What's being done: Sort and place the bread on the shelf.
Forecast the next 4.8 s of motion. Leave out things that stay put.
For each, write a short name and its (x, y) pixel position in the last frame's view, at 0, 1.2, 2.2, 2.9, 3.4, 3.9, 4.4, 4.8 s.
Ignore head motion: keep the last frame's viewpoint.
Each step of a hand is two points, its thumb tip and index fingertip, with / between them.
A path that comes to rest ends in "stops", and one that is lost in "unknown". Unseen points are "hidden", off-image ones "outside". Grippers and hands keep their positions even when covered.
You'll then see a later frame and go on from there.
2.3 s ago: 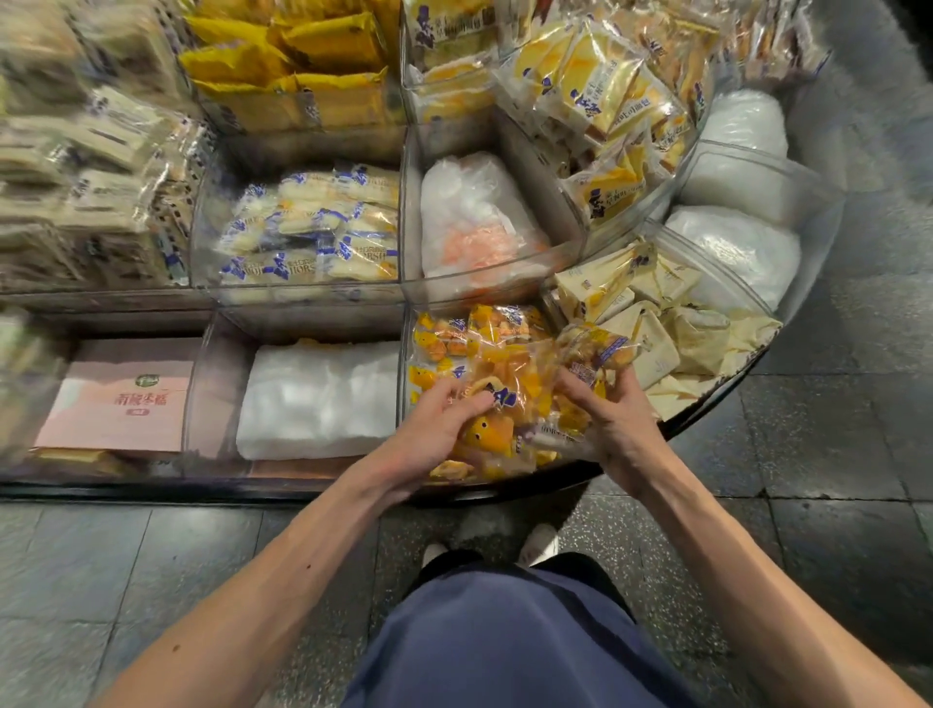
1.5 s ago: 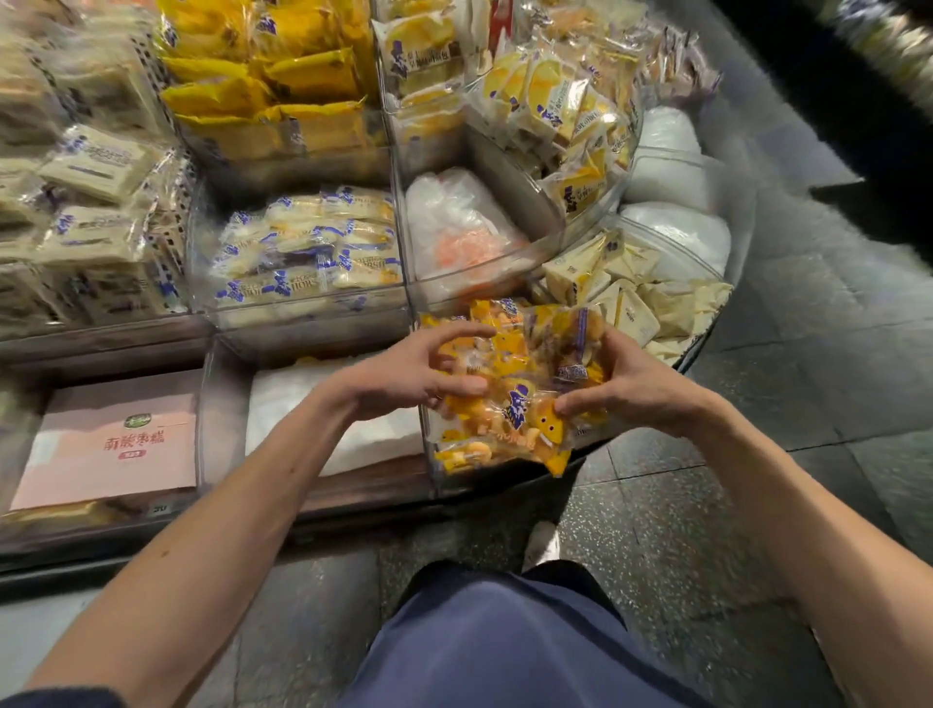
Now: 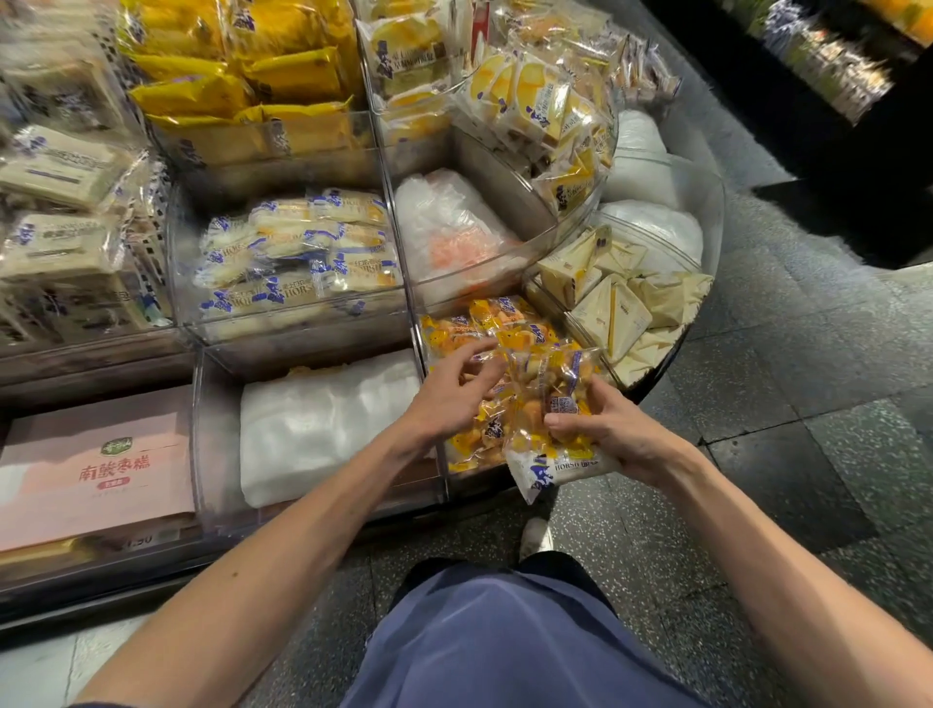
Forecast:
small white bread packet: (554, 464) (539, 330) (551, 302) (765, 255) (811, 180) (706, 165) (637, 183) (622, 194)
yellow mini bread packet: (503, 382) (477, 334) (486, 321) (499, 312) stops
yellow mini bread packet: (561, 394) (522, 305) hidden hidden hidden hidden hidden hidden
left hand: (509, 356)/(505, 346) (473, 309)/(461, 281) (470, 285)/(455, 273) (734, 248)/(727, 249) (760, 197)/(758, 182) (686, 193)/(674, 174) (638, 215)/(609, 211) (625, 229)/(592, 227)
right hand: (547, 430)/(543, 384) (501, 301)/(519, 277) (535, 274)/(528, 271) (758, 263)/(741, 260) (796, 181)/(804, 175) (696, 190)/(693, 180) (631, 205)/(617, 200) (623, 211)/(609, 212)

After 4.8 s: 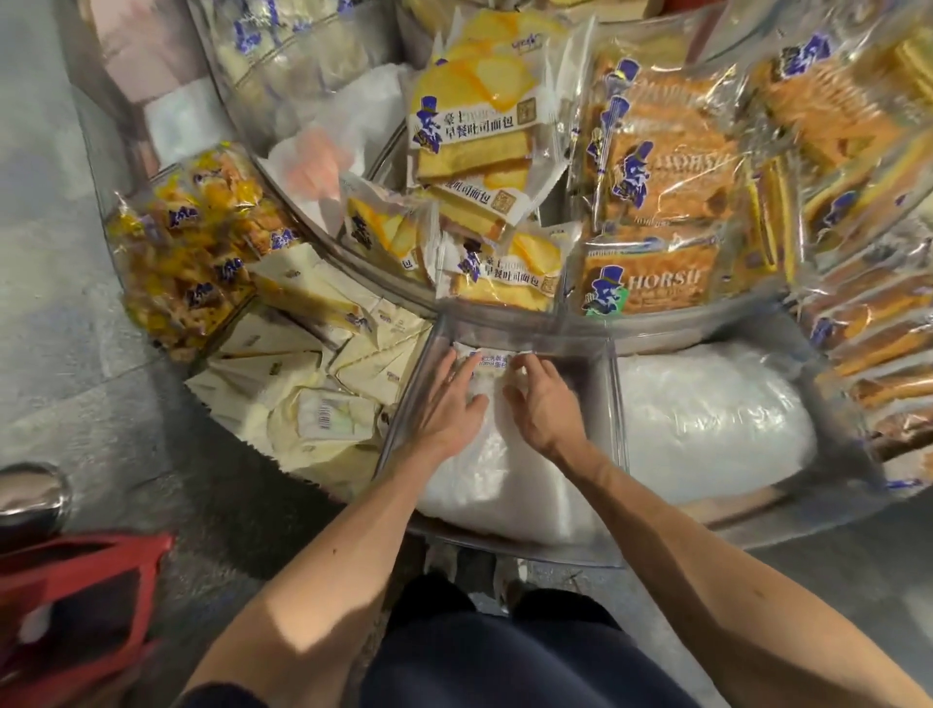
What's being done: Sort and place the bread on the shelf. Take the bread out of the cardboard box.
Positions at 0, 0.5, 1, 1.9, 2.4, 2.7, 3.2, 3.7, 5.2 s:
left hand: (479, 397)/(476, 350) (469, 383)/(466, 374) outside outside outside outside outside outside outside
right hand: (507, 387)/(511, 371) (519, 406)/(517, 372) (72, 636)/(105, 602) outside outside outside outside outside outside

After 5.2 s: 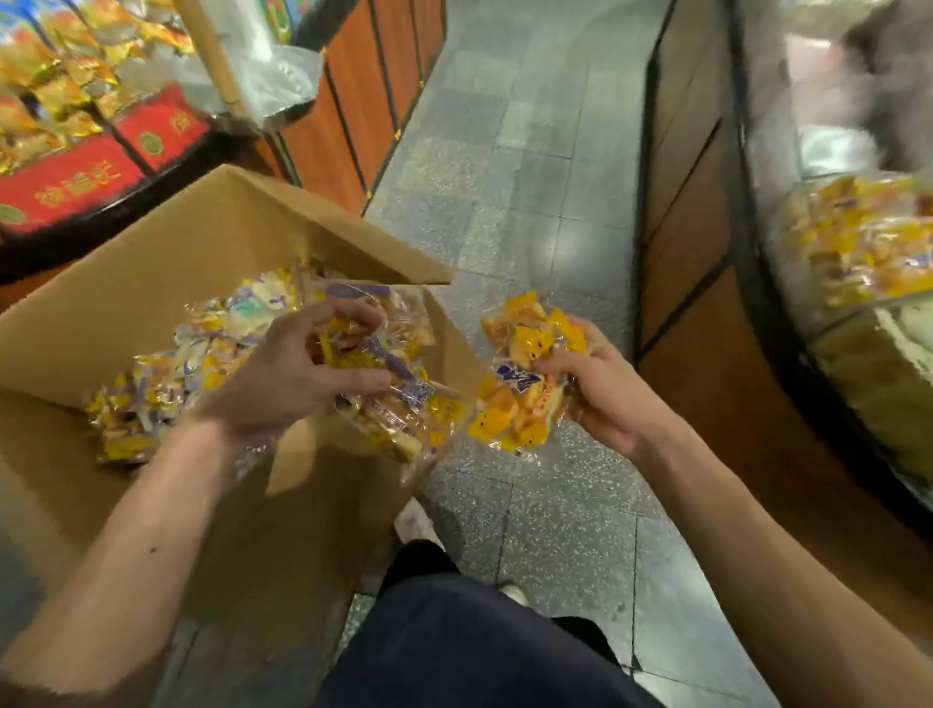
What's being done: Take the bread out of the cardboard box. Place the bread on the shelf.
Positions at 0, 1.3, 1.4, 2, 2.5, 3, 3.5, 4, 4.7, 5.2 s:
yellow mini bread packet: (372, 336) outside outside outside outside outside outside outside outside outside
yellow mini bread packet: (408, 409) outside outside outside outside outside outside outside outside outside
yellow mini bread packet: (522, 375) outside outside outside outside outside outside outside outside outside
left hand: (386, 387)/(388, 331) outside outside outside outside outside outside outside outside outside
right hand: (534, 375)/(532, 330) outside outside outside outside outside outside outside outside outside

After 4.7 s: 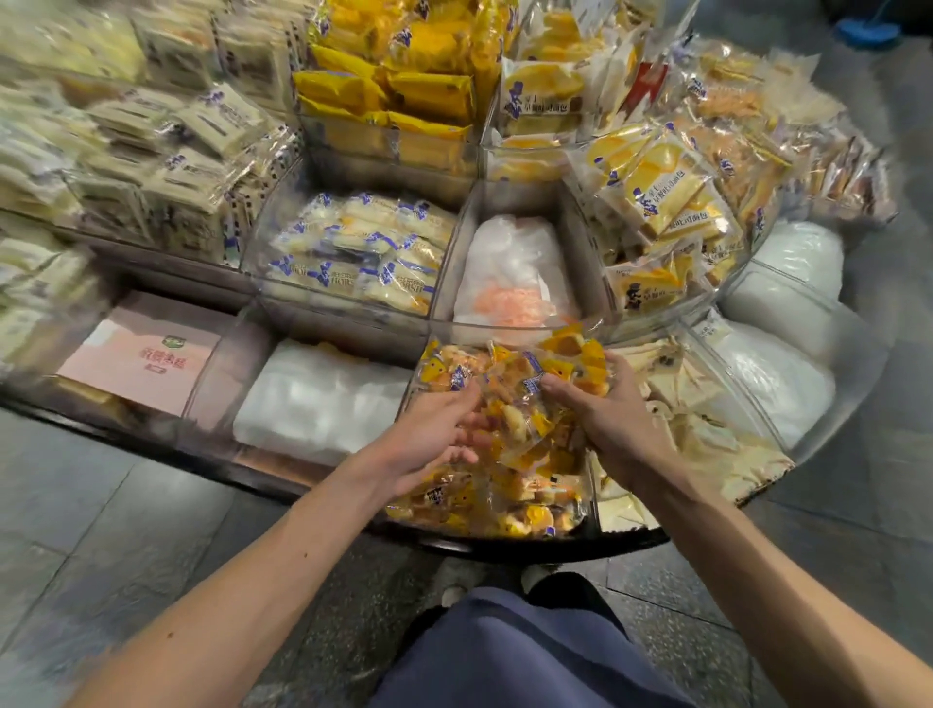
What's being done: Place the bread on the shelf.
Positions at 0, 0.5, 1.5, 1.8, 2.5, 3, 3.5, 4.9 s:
yellow mini bread packet: (518, 394) (451, 381) (509, 414) (536, 419) (533, 394) (528, 380) stops
yellow mini bread packet: (571, 368) (535, 400) (580, 406) (617, 389) (651, 435) (603, 450) (530, 459) (561, 499)
left hand: (482, 383)/(502, 405) (422, 371)/(422, 366) (501, 429)/(499, 422) (539, 430)/(529, 383) (533, 414)/(554, 405) (543, 423)/(559, 400) (518, 454)/(505, 427) (581, 473)/(545, 471)
right hand: (541, 383)/(574, 354) (559, 377)/(560, 374) (582, 396)/(589, 387) (593, 402)/(621, 385) (630, 448)/(664, 411) (596, 469)/(614, 432) (533, 481)/(536, 440) (646, 525)/(664, 539)

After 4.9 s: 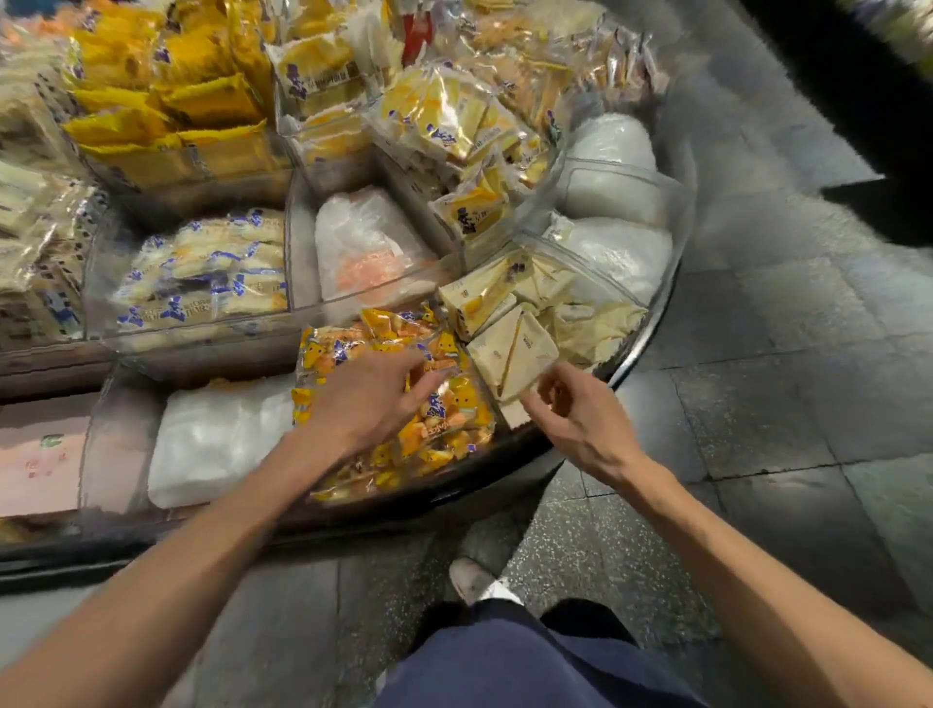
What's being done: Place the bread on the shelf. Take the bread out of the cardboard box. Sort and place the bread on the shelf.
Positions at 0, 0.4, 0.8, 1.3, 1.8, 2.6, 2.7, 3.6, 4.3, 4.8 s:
yellow mini bread packet: hidden hidden hidden outside outside outside outside outside outside (476, 424)
yellow mini bread packet: hidden hidden hidden outside outside outside outside outside outside (567, 440)
left hand: (447, 371)/(423, 385) outside outside outside outside outside outside outside outside (496, 400)/(505, 382)
right hand: (522, 395)/(541, 400) outside outside outside outside outside outside outside outside (554, 396)/(548, 383)

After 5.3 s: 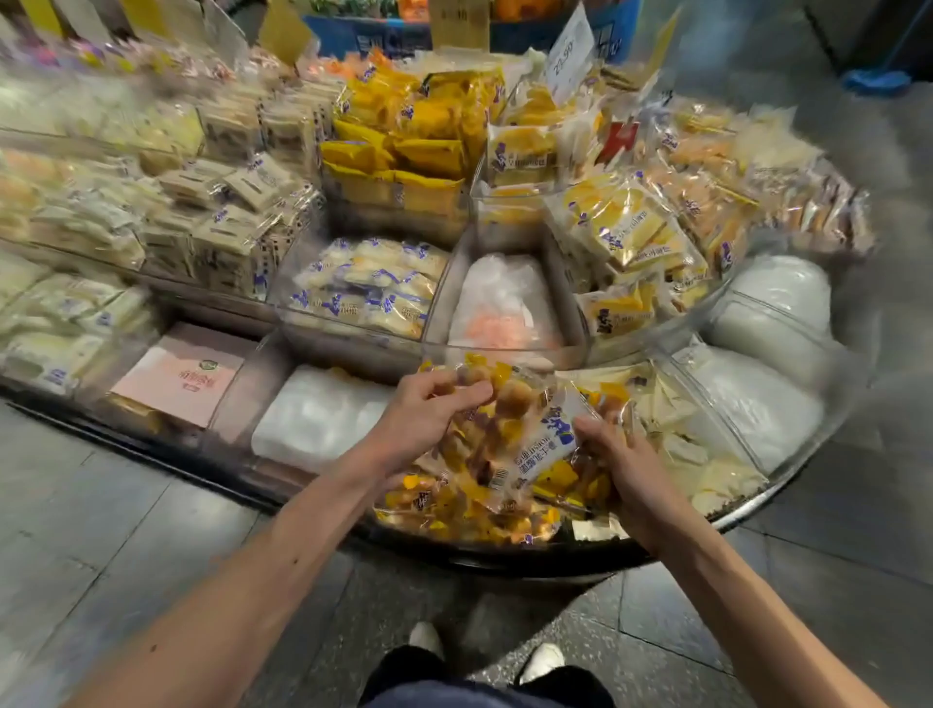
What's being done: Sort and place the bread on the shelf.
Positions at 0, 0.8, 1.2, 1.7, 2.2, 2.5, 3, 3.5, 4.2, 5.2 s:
yellow mini bread packet: (488, 423) (435, 252) (487, 251) (511, 259) (500, 257) stops
yellow mini bread packet: (580, 460) (523, 322) (546, 280) (550, 282) (539, 301) (503, 309) (463, 316) (468, 308) (501, 289) (496, 272)
yellow mini bread packet: hidden (567, 282) (577, 252) (582, 257) (569, 277) (525, 292) (532, 312) (538, 331) (548, 312) (486, 310)
small white bread packet: (545, 441) (504, 309) (523, 274) (526, 274) (512, 295) (479, 289) (442, 292) (433, 270) (477, 272) (442, 294)
left hand: (491, 386)/(497, 393) (410, 277)/(441, 268) (480, 264)/(477, 244) (486, 251)/(513, 244) (514, 244)/(520, 254) (486, 287)/(488, 278) (464, 311)/(468, 302) (453, 284)/(461, 254) (494, 282)/(471, 261) (489, 279)/(481, 279)
right hand: (574, 421)/(560, 423) (525, 292)/(527, 298) (545, 253)/(561, 253) (550, 259)/(563, 259) (537, 278)/(542, 284) (503, 283)/(501, 299) (436, 331)/(450, 324) (539, 289)/(536, 304) (556, 279)/(551, 291) (463, 332)/(473, 294)

